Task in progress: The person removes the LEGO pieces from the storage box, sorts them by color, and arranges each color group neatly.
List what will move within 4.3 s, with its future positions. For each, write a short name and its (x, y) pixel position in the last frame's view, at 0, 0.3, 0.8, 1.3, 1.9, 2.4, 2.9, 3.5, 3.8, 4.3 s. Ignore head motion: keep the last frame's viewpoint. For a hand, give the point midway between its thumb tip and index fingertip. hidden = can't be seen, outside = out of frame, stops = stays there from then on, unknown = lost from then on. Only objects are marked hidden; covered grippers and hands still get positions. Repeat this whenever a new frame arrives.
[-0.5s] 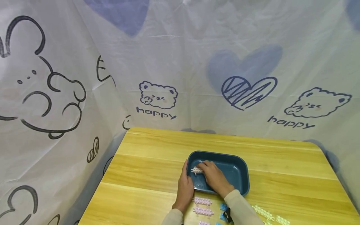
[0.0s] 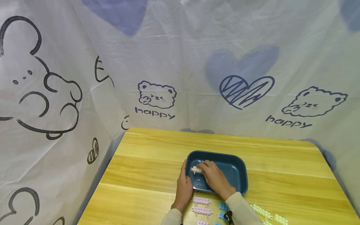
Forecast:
pale peach building block: (196, 169) (197, 170) (202, 170) (215, 171) (239, 179) (249, 182) (252, 185) (258, 186) (258, 186) (259, 188)
right hand: (197, 166) (198, 167) (203, 166) (216, 168) (239, 176) (249, 179) (252, 182) (257, 183) stops

